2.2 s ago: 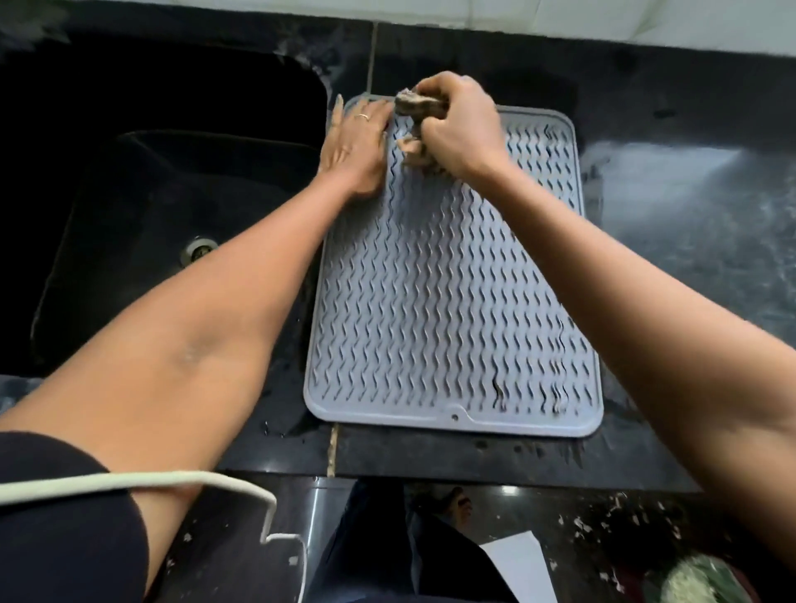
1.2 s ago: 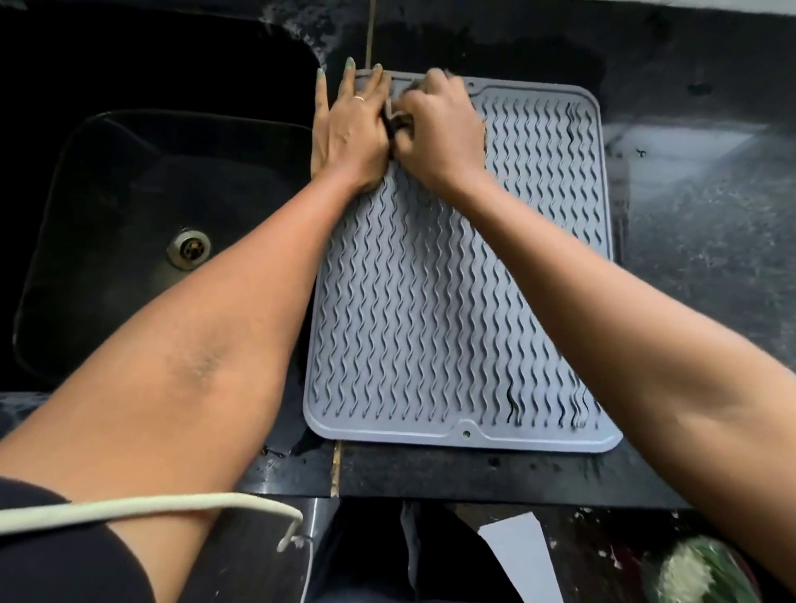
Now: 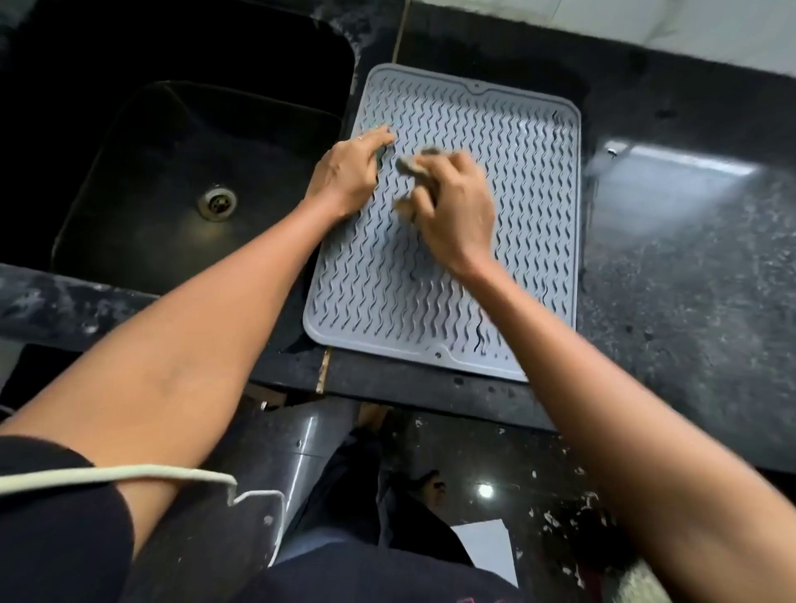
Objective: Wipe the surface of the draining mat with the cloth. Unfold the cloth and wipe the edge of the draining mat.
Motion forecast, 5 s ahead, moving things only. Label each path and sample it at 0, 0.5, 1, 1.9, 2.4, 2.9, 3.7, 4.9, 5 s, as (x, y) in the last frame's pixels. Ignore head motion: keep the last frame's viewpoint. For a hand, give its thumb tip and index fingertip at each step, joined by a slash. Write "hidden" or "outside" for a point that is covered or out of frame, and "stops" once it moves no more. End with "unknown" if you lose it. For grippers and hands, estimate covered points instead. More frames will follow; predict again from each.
brown striped cloth: (417, 184) (364, 357) (391, 357) (468, 233) (484, 196) (455, 268) (434, 196) (416, 137) (408, 172)
left hand: (366, 153)/(386, 130) (363, 173)/(385, 134) (366, 200)/(380, 166) (440, 219)/(439, 203) (477, 152)/(474, 132) (408, 280)/(406, 287) (366, 105)/(382, 100) unknown
right hand: (415, 180)/(417, 163) (346, 332)/(357, 336) (379, 354)/(388, 357) (538, 154)/(510, 159) (494, 93)/(485, 108) (448, 285)/(424, 293) (443, 190)/(444, 167) (388, 140)/(370, 107) (379, 182)/(359, 154)

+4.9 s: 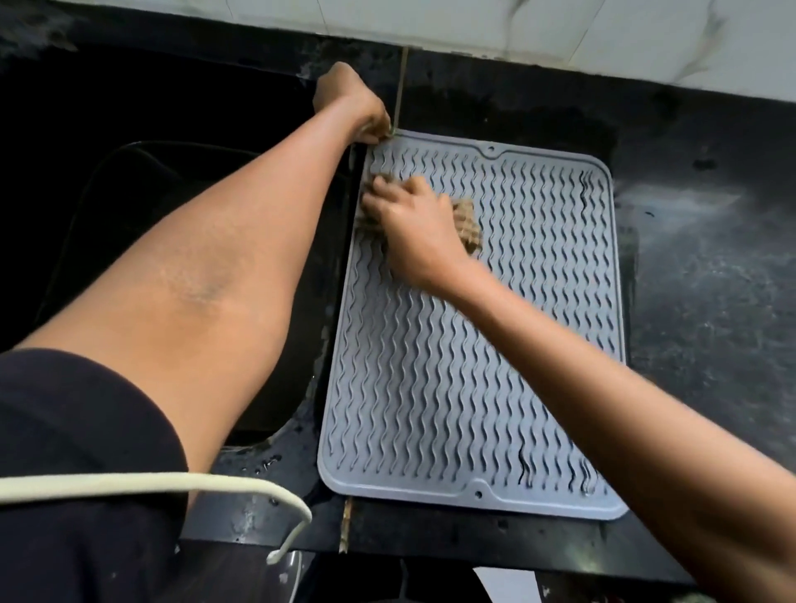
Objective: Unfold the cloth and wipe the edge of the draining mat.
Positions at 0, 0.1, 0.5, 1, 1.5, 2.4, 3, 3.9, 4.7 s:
brown striped cloth: (429, 219) (424, 265) (436, 179) (399, 245) (438, 409) (427, 334) (437, 384) (573, 513) (646, 532)
right hand: (399, 225)/(374, 187) (392, 280)/(366, 247) (404, 192)/(386, 147) (399, 259)/(382, 220) (399, 430)/(361, 404) (387, 348)/(366, 297) (401, 402)/(368, 361) (560, 531)/(506, 506) (655, 539)/(606, 518)

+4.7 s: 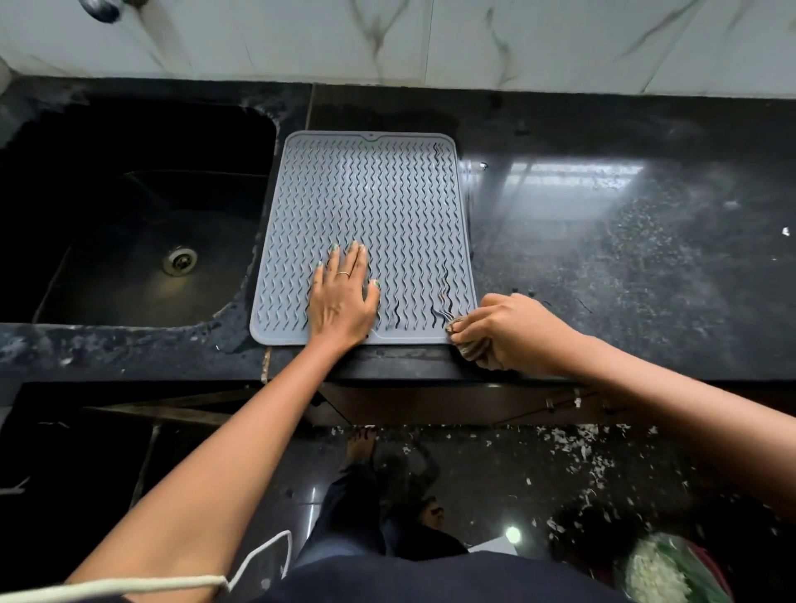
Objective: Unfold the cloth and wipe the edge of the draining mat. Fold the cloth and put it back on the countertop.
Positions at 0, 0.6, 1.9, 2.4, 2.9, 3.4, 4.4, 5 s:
brown striped cloth: (476, 341) (434, 151) (453, 318) (453, 274) (420, 285) (411, 307) (429, 46) (429, 209)
left hand: (373, 279)/(359, 242) (391, 172)/(379, 149) (396, 231)/(384, 200) (427, 240)/(444, 262) (451, 239)/(439, 234) (385, 226)/(404, 254) outside (371, 162)/(376, 149)
right hand: (482, 343)/(450, 337) (438, 128)/(418, 113) (443, 298)/(417, 292) (479, 240)/(438, 237) (448, 212)/(453, 217) (464, 280)/(429, 235) (538, 38)/(543, 9) (509, 209)/(509, 187)

